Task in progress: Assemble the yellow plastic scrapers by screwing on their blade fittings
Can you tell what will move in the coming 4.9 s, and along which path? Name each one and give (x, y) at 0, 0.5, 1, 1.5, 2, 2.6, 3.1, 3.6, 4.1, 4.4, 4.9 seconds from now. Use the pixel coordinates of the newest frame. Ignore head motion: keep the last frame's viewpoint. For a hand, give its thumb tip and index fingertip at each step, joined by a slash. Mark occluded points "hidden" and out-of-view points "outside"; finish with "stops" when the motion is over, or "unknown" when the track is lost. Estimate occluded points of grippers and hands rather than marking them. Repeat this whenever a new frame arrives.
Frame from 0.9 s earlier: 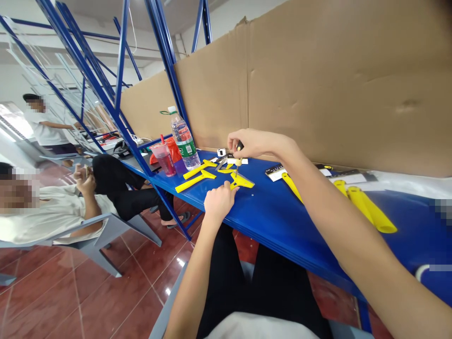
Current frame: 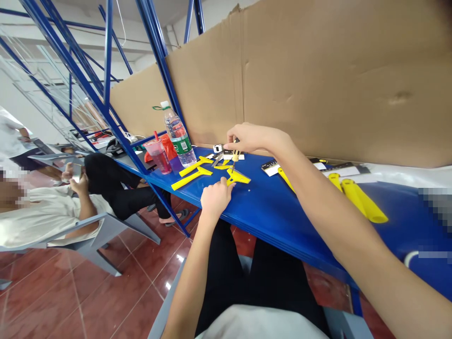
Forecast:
yellow and black screwdriver: (235, 155) (233, 155) (234, 155) (236, 156) (242, 156) (248, 140) (252, 139) stops
yellow plastic scraper: (230, 183) (230, 182) (230, 182) (230, 183) (230, 182) (217, 166) (228, 178) (222, 166) (202, 173) (204, 177) (204, 177)
left hand: (233, 184)/(223, 186) (233, 184)/(223, 185) (233, 184)/(223, 185) (233, 184)/(223, 185) (233, 184)/(223, 184) (218, 169)/(216, 163) (229, 180)/(233, 171) (221, 169)/(221, 161) (204, 173)/(206, 173) (230, 178)/(231, 172) (243, 183)/(242, 185)
right hand: (228, 151)/(232, 150) (228, 157)/(223, 149) (232, 156)/(225, 149) (229, 152)/(229, 148) (241, 158)/(247, 157) (249, 141)/(253, 140) (251, 140)/(256, 139) (251, 139)/(256, 137) stops

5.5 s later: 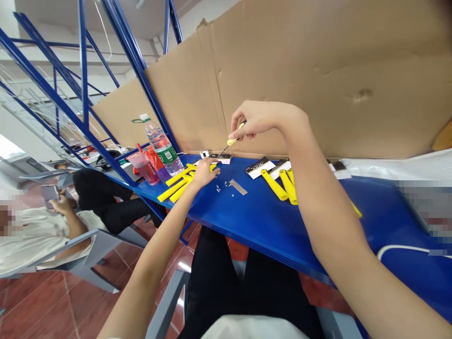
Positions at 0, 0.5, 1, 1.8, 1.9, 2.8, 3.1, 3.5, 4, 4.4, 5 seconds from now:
yellow and black screwdriver: (232, 141) (234, 140) (237, 136) (248, 78) (244, 84) (251, 85) (255, 102) (258, 132) (257, 126) (246, 106) (242, 104)
yellow plastic scraper: (273, 184) (273, 184) (273, 184) (275, 184) (274, 184) (270, 174) (273, 169) (271, 164) (264, 158) (263, 153) (265, 149)
black and white packaging card: (259, 168) (259, 168) (259, 168) (266, 172) (265, 172) (272, 169) (275, 165) (269, 163) (257, 158) (261, 148) (269, 173)
left hand: (220, 170)/(220, 165) (240, 179)/(234, 178) unknown
right hand: (227, 143)/(235, 137) (229, 142)/(237, 136) (233, 139)/(243, 132) (248, 84)/(249, 83) (242, 87)/(245, 84) (251, 81)/(254, 96) (262, 112)/(265, 109) (258, 149)/(267, 144) (266, 150)/(271, 138) (251, 132)/(261, 126) (249, 132)/(261, 122)

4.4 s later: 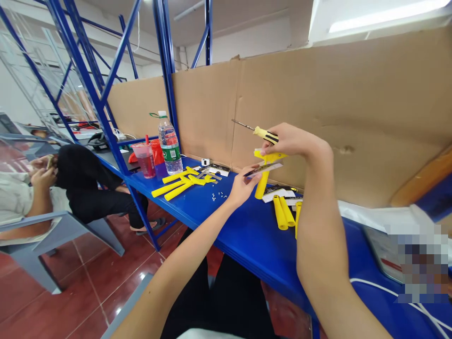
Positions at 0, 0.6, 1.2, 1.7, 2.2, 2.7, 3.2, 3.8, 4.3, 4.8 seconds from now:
yellow and black screwdriver: (259, 132) (258, 129) (257, 112) (233, 140) (226, 173) (226, 173) (224, 174) (221, 172) stops
yellow plastic scraper: (265, 174) (269, 171) (254, 155) (204, 191) (195, 199) (196, 200) stops
black and white packaging card: (263, 169) (268, 192) (225, 167) (213, 169) stops
left hand: (262, 175)/(260, 170) (261, 192)/(260, 195) (228, 155)/(230, 157) (216, 187)/(212, 173) (204, 193)/(199, 181) (205, 194)/(200, 182) (208, 195)/(208, 189) stops
right hand: (259, 154)/(268, 151) (258, 154)/(270, 148) (250, 133)/(267, 132) (228, 153)/(247, 155) (224, 179)/(237, 176) (221, 179)/(234, 178) (223, 175)/(227, 176) (217, 175)/(220, 171) (215, 169)/(220, 167) (219, 167)/(218, 164)

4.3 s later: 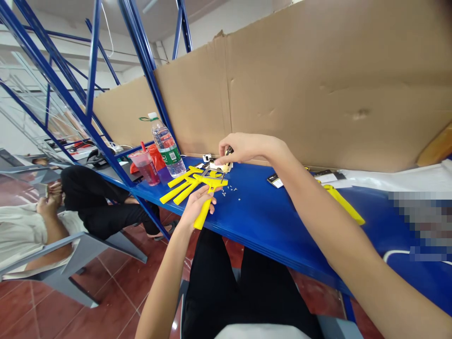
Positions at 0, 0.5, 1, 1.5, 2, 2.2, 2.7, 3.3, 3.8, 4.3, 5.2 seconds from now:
yellow and black screwdriver: (225, 165) (226, 165) (228, 164) (228, 165) (228, 164) (227, 165) (229, 164) (228, 165) (228, 165) (230, 165) (235, 159)
yellow plastic scraper: (206, 202) (207, 203) (207, 202) (206, 202) (206, 202) (206, 202) (207, 202) (207, 201) (207, 202) (210, 199) (221, 197)
left hand: (216, 192)/(215, 187) (217, 193)/(214, 184) (217, 193)/(214, 183) (217, 193)/(215, 185) (216, 192)/(213, 185) (216, 193)/(212, 185) (217, 193)/(212, 184) (216, 192)/(213, 185) (217, 191)/(215, 184) (218, 188)/(216, 181) (232, 187)/(225, 180)
right hand: (220, 164)/(225, 161) (224, 160)/(222, 158) (226, 157)/(225, 156) (225, 159)/(226, 157) (228, 162)/(226, 158) (225, 163)/(227, 160) (227, 163)/(228, 158) (226, 165)/(227, 159) (226, 162)/(225, 159) (227, 162)/(229, 161) (234, 156)/(237, 155)

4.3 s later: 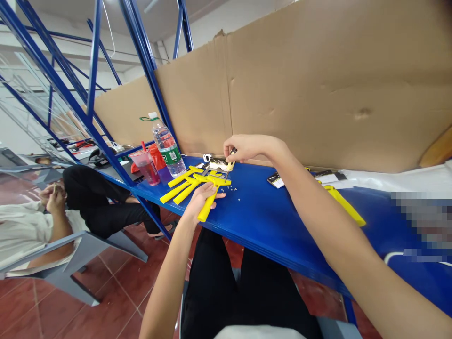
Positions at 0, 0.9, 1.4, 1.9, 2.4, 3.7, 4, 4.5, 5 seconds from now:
yellow plastic scraper: (210, 198) (221, 196) stops
left hand: (218, 187)/(216, 180) (232, 186)/(225, 179) (232, 187)/(225, 179) (232, 188)/(227, 180) (233, 188)/(229, 180) (235, 188)/(225, 180) stops
right hand: (227, 161)/(230, 160) (234, 155)/(238, 154) (235, 159)/(235, 158) (235, 161)/(237, 158) (228, 158)/(230, 151) (227, 154)/(229, 150) (225, 155)/(227, 151) (226, 158)/(227, 151) (228, 160)/(226, 150)

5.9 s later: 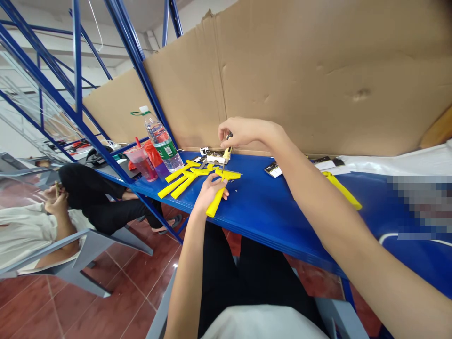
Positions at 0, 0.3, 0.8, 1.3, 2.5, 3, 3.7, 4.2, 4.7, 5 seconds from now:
yellow and black screwdriver: (227, 153) (227, 154) (227, 138) (227, 135) (233, 131) (235, 130) (258, 84) (257, 66) (244, 89) (228, 122)
yellow plastic scraper: (218, 192) (218, 192) (218, 192) (221, 173) (189, 171) (181, 178) stops
yellow plastic scraper: (291, 183) (291, 183) (291, 183) (291, 183) (291, 183) (291, 183) (298, 179) (274, 185) (242, 177) (241, 168)
black and white packaging card: (273, 169) (273, 169) (273, 169) (273, 169) (273, 169) (273, 169) (279, 164) (284, 172) (233, 159) (237, 171)
left hand: (232, 179)/(222, 174) (231, 178)/(221, 174) (230, 178)/(221, 175) (226, 177)/(227, 168) (205, 158)/(204, 158) (189, 165)/(186, 166) (310, 186)/(295, 175) (274, 191)/(274, 171) (254, 185)/(243, 173) (255, 186)/(244, 178)
right hand: (219, 150)/(223, 144) (221, 154)/(231, 152) (225, 140)/(234, 135) (227, 136)/(234, 132) (232, 133)/(240, 129) (235, 131)/(243, 127) (260, 86)/(255, 82) (262, 67)/(266, 81) (238, 108)/(258, 111) (247, 145)/(251, 136)

